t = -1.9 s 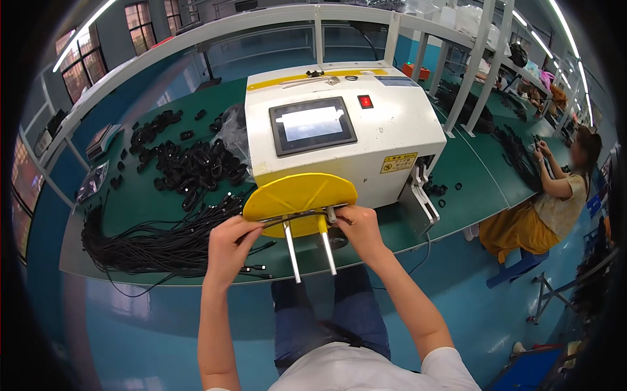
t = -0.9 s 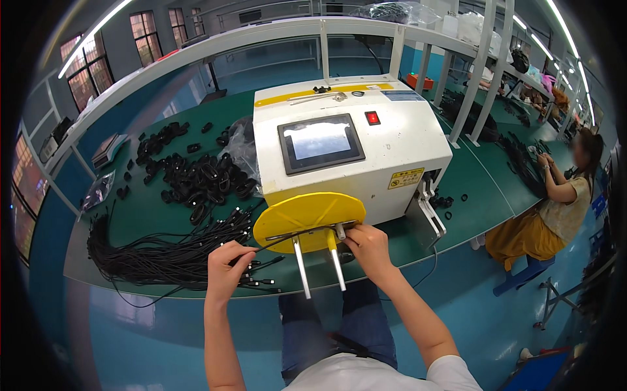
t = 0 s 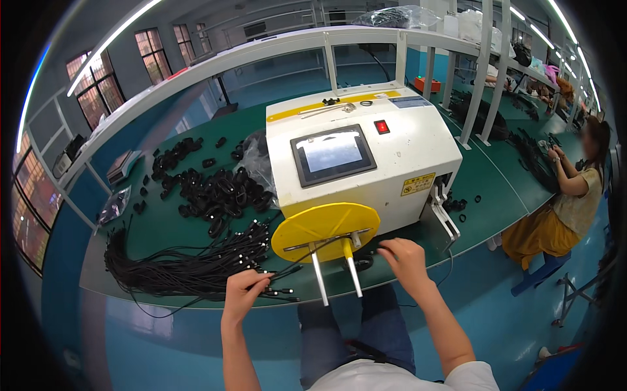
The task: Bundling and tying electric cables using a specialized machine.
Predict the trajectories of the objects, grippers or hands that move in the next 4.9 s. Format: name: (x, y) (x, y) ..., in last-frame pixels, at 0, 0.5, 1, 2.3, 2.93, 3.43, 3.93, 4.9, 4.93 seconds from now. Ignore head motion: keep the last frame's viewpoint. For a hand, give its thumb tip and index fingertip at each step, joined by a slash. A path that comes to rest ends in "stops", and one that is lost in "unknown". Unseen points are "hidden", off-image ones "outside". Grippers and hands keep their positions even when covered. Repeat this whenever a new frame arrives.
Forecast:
black electric cable: (289, 266) (286, 269) (286, 269) (310, 273) (334, 261) (335, 272) (351, 271) stops
left hand: (268, 281)/(271, 275) (267, 283)/(269, 275) (267, 283)/(269, 274) (280, 290)/(284, 279) (340, 290)/(350, 273) (330, 297)/(326, 277) (345, 280)/(337, 248) (336, 275)/(332, 245) (336, 274)/(331, 245)
right hand: (379, 252)/(382, 246) (378, 271)/(378, 267) (375, 274)/(374, 270) (376, 279)/(376, 276) (375, 277)/(374, 273) (357, 287)/(356, 279) (360, 282)/(358, 278) (359, 269)/(360, 262) (359, 268)/(359, 261)

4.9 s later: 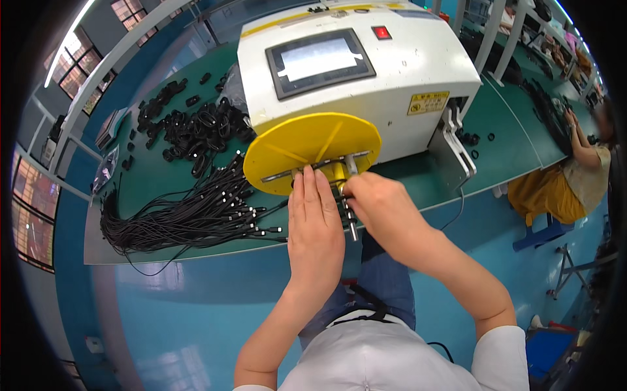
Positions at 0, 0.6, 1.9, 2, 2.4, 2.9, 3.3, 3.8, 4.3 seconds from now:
black electric cable: (345, 207) (341, 209) (337, 217) (336, 216) (339, 217) (338, 216) (338, 217) stops
left hand: (326, 211)/(319, 174) (324, 212)/(316, 175) (324, 218)/(318, 180) (325, 219)/(316, 180) (326, 222)/(318, 183) (327, 219)/(317, 183) (328, 222)/(313, 181) (328, 229)/(297, 183) (329, 228)/(304, 180)
right hand: (354, 203)/(355, 194) (352, 205)/(351, 192) (347, 212)/(346, 208) (343, 211)/(344, 206) (347, 216)/(352, 209) (349, 208)/(347, 203) (352, 215)/(350, 205) (354, 214)/(353, 203) (352, 230)/(349, 211)

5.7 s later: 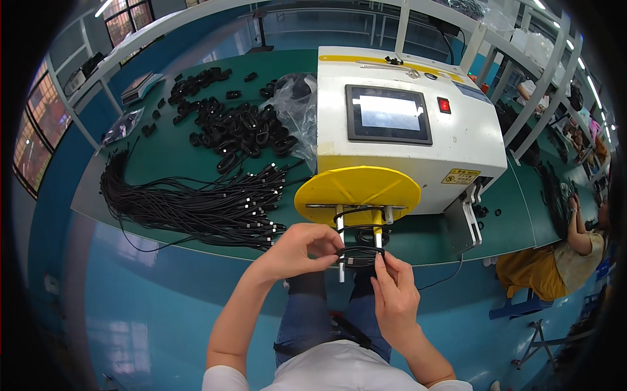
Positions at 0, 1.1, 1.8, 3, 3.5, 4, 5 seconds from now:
left hand: (333, 257)/(338, 245) (337, 253)/(340, 247) (337, 261)/(331, 252) (326, 255)/(343, 253) (339, 255)/(348, 237) (337, 278)/(316, 226) (355, 255)/(361, 218)
right hand: (375, 278)/(377, 256) (374, 280)/(376, 259) (376, 279)/(377, 259) (390, 270)/(389, 265) (400, 266)/(406, 264) (376, 278)/(373, 268) (371, 233)/(371, 219)

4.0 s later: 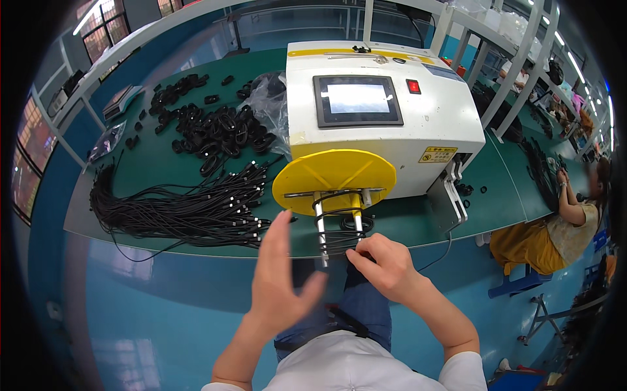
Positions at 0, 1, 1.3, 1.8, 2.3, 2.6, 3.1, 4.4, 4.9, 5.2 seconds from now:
black electric cable: (340, 239) (348, 236) (349, 241) (346, 290) (345, 296) (343, 298) (339, 296) (335, 286) (340, 276) (340, 273)
left hand: (318, 264)/(292, 215) (337, 243)/(337, 205) (336, 254)/(338, 222) (352, 303)/(349, 280) (356, 305)/(363, 297) (355, 300)/(363, 295) (352, 302)/(355, 301) (332, 292)/(325, 287) (341, 290)/(337, 255) (340, 287)/(336, 252)
right hand: (359, 262)/(354, 252) (351, 219)/(349, 206) (351, 245)/(349, 230) (359, 292)/(356, 285) (349, 293)/(355, 295) (344, 294)/(350, 298) (353, 284)/(350, 286) (341, 290)/(342, 280) (349, 270)/(350, 267) (350, 268)/(351, 265)

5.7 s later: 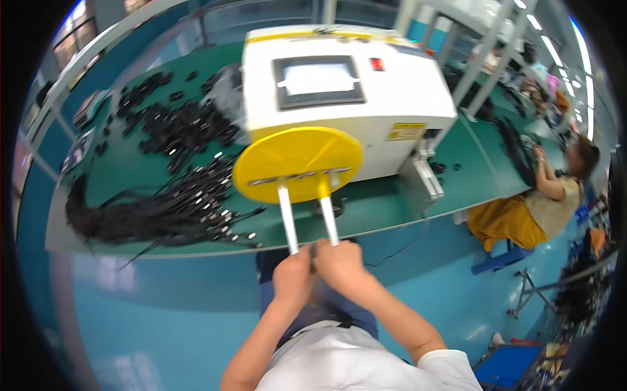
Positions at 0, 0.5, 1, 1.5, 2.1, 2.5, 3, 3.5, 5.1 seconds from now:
black electric cable: (313, 259) (316, 274) (339, 265) (346, 250) (343, 252) (329, 254) (337, 253) (348, 259) (333, 267)
small black cable tie ring: (437, 180) (437, 180) (424, 227) (372, 251) hidden hidden hidden hidden hidden
left hand: (316, 267)/(311, 245) (329, 281)/(316, 274) (354, 272)/(349, 269) (364, 256)/(360, 247) (330, 260)/(329, 256) (328, 257)/(325, 250) (340, 255)/(333, 241) (347, 274)/(354, 237) (336, 276)/(334, 246)
right hand: (320, 257)/(325, 253) (437, 195)/(439, 189) (425, 226)/(423, 228) (373, 253)/(372, 257) (361, 240)/(350, 237) (332, 271)/(324, 256) (343, 253)/(342, 238) (359, 253)/(358, 237) (345, 256)/(339, 242)

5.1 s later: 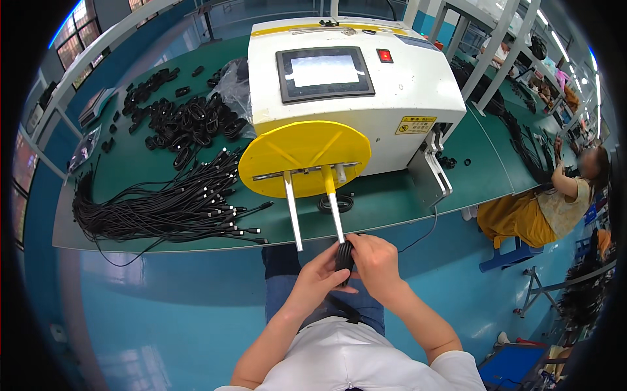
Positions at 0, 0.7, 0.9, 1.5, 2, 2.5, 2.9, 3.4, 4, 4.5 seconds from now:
black electric cable: (344, 262) (323, 265) (310, 262) (311, 253) (308, 255) (306, 255) (305, 252) (249, 251) (236, 231) (243, 223)
left hand: (346, 272)/(346, 241) (309, 256)/(325, 235) (292, 248)/(312, 230) (300, 259)/(295, 231) (307, 264)/(294, 231) (304, 257)/(298, 231) (289, 249)/(295, 230) (236, 253)/(251, 233) (225, 230)/(231, 216) (238, 230)/(233, 212)
right hand: (355, 251)/(350, 237) (344, 252)/(337, 228) (355, 249)/(349, 226) (321, 262)/(313, 245) (318, 266)/(310, 247) (313, 272)/(312, 249) (319, 258)/(307, 251) (313, 251)/(304, 247) (295, 245)/(290, 243) (296, 245)/(290, 243)

